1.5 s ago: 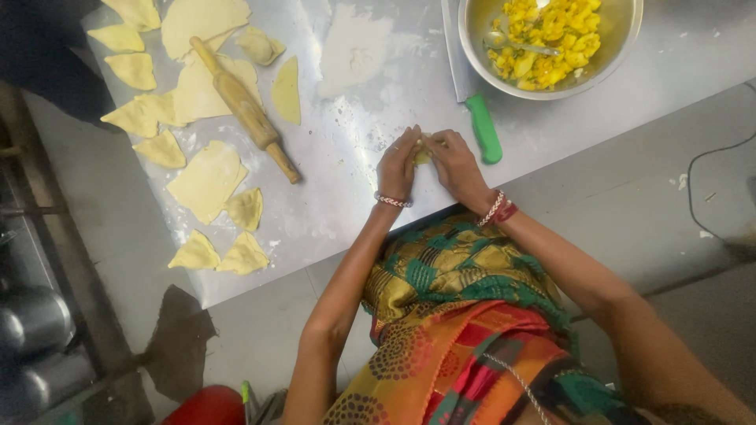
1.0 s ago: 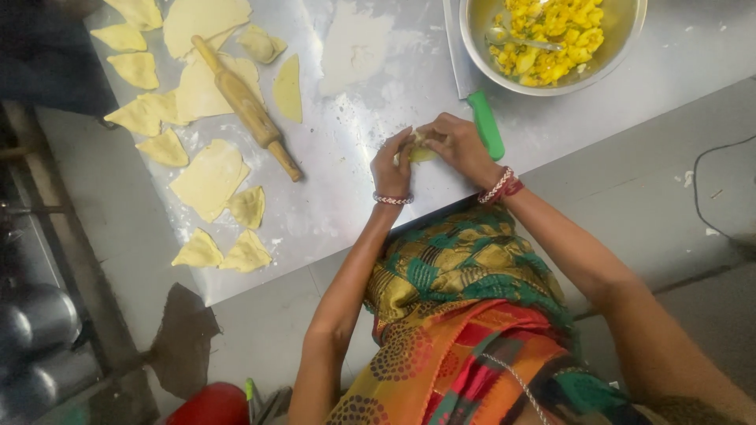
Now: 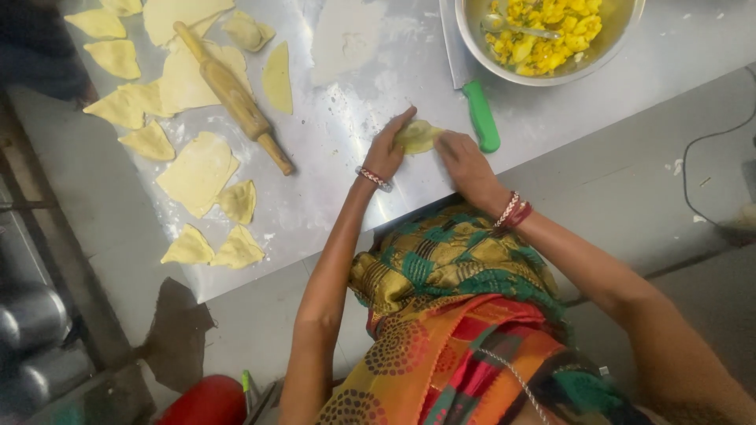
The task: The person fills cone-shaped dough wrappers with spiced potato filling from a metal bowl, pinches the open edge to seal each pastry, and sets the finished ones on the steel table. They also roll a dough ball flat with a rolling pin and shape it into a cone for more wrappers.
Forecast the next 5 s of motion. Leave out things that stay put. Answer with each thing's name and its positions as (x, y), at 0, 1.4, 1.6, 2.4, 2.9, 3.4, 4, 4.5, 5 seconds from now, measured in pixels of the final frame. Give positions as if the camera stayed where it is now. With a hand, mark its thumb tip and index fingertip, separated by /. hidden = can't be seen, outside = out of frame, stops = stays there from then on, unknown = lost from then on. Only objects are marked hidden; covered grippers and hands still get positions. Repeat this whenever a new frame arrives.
triangular filled dough pastry: (418, 137) (416, 138) (423, 140) (424, 157) (387, 127) (325, 134) (316, 145) (370, 143) (374, 143)
left hand: (395, 148)/(412, 108) (397, 145)/(389, 118) (426, 146)/(419, 107) (418, 160)/(426, 135) (391, 133)/(390, 114) (321, 137)/(323, 119) (305, 139)/(319, 126) (370, 155)/(357, 126) (372, 137)/(365, 129)
right hand: (447, 164)/(436, 141) (446, 151)/(428, 133) (465, 141)/(447, 118) (438, 159)/(431, 137) (418, 93)/(408, 90) (349, 60)/(346, 41) (349, 91)/(354, 86) (390, 128)/(374, 109) (412, 162)/(390, 138)

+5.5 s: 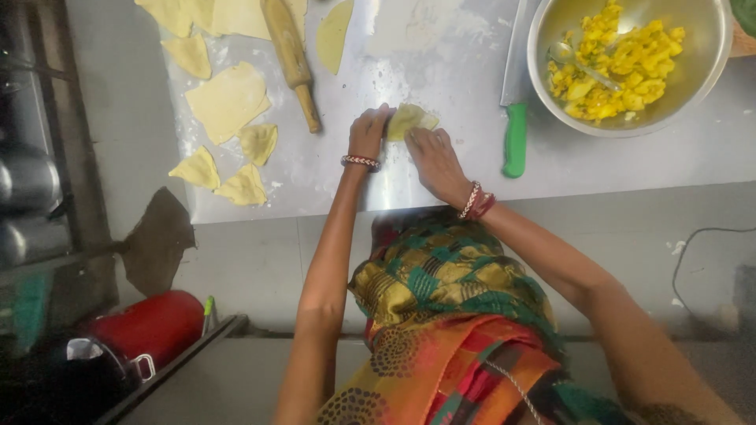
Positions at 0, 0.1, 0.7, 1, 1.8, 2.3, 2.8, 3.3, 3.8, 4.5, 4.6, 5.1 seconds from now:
triangular filled dough pastry: (409, 122) (409, 120) (423, 127) (428, 127) (429, 114) (428, 112) (424, 111) (421, 110) (431, 102) (377, 94) (374, 100) (406, 115)
left hand: (384, 107)/(392, 112) (380, 109)/(387, 119) (394, 127)/(396, 135) (402, 134)/(405, 135) (403, 135)/(398, 126) (400, 131)/(399, 123) (389, 127)/(387, 115) (386, 128)/(386, 121) (430, 112)/(430, 83) (380, 95)/(368, 83) (378, 99)/(366, 88) (406, 118)/(394, 99)
right hand: (421, 159)/(408, 132) (420, 153)/(404, 128) (416, 163)/(408, 140) (412, 170)/(408, 141) (449, 35)/(450, 35) (464, 86)/(453, 79) (422, 153)/(413, 129) (436, 143)/(427, 121) (447, 110)/(450, 86) (397, 174)/(409, 126) (393, 187)/(399, 133) (420, 147)/(432, 108)

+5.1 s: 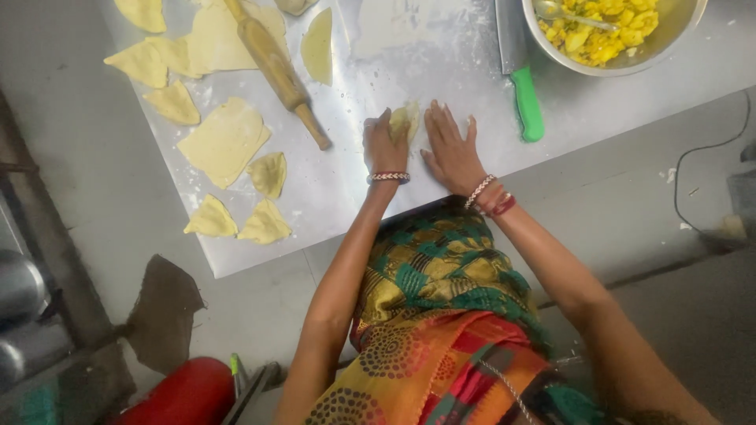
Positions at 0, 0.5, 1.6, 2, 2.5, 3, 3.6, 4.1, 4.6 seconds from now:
left hand: (403, 126)/(387, 109) (404, 125)/(390, 99) (382, 125)/(392, 105) (377, 132)/(388, 113) (386, 130)/(387, 113) (389, 124)/(397, 105) (396, 95)/(389, 74) (395, 119)/(387, 95) (368, 122)/(383, 109)
right hand: (424, 153)/(429, 111) (416, 139)/(412, 95) (413, 186)/(416, 141) (412, 188)/(411, 145) (420, 164)/(415, 122) (423, 144)/(418, 104) (420, 141)/(413, 100) (411, 173)/(414, 129) (407, 179)/(414, 138)

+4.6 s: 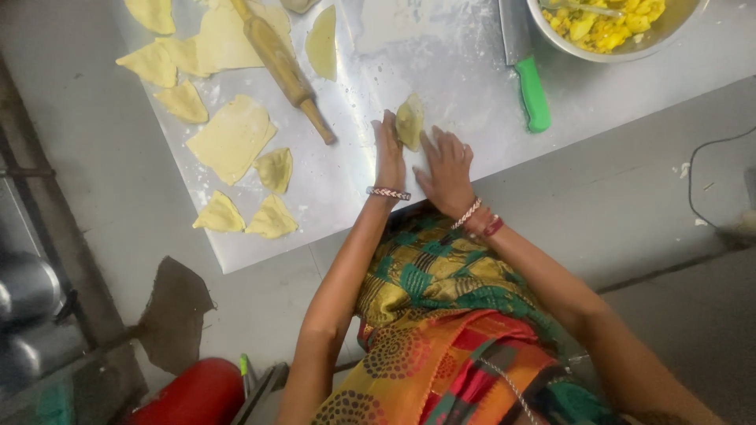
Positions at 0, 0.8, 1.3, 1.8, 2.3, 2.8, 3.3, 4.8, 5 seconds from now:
triangular filled dough pastry: (410, 122) (440, 114) (398, 5) (398, 57) (424, 116) (419, 114) stops
left hand: (375, 123)/(390, 110) (365, 122)/(391, 114) (374, 130)/(395, 129) (374, 136)/(387, 132) (391, 148)/(401, 104) (395, 131)/(399, 84) (416, 132)/(404, 91) (412, 123)/(392, 87) (411, 127)/(390, 86)
right hand: (416, 177)/(421, 137) (466, 105)/(439, 103) (400, 20)/outside (411, 59)/(403, 56) (455, 124)/(443, 96) (444, 123)/(424, 102) (424, 127)/(418, 108) (417, 118)/(417, 108) (416, 121)/(418, 108)

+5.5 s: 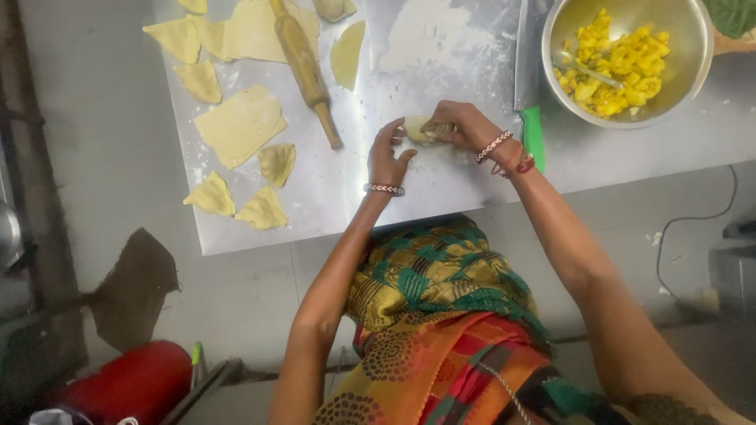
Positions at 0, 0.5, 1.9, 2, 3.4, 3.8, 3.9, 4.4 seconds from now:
triangular filled dough pastry: (421, 130) (425, 137) (433, 142) (432, 136) (383, 174) (381, 162) (395, 158) (391, 157)
left hand: (416, 154)/(401, 119) (415, 160)/(393, 142) (365, 143)/(420, 114) (351, 147)/(407, 105) (347, 176)/(349, 144) (348, 158)/(350, 125) (354, 153)/(361, 116) (354, 154)/(361, 115)
right hand: (433, 135)/(425, 123) (428, 150)/(423, 139) (439, 151)/(430, 129) (443, 142)/(431, 122) (409, 121)/(405, 72) (417, 182)/(404, 165) (419, 171)/(405, 169) (421, 169)/(407, 163)

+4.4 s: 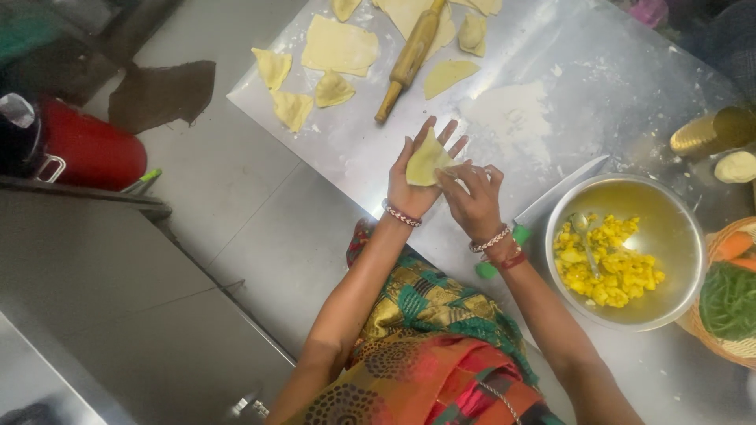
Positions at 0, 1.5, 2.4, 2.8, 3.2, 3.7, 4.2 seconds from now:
triangular filled dough pastry: (429, 162) (434, 162) (432, 161) (420, 169) (418, 184) (396, 165) (375, 158)
left hand: (406, 135)/(435, 116) (413, 141)/(438, 121) (393, 143)/(438, 122) (378, 139)/(426, 117) (380, 143)/(433, 128) (352, 144)/(401, 160) (337, 148)/(341, 142)
right hand: (441, 190)/(437, 174) (438, 188)/(432, 178) (429, 190)/(425, 176) (441, 200)/(440, 180) (431, 193)/(430, 164) (396, 172)/(391, 150) (381, 161)/(367, 140)

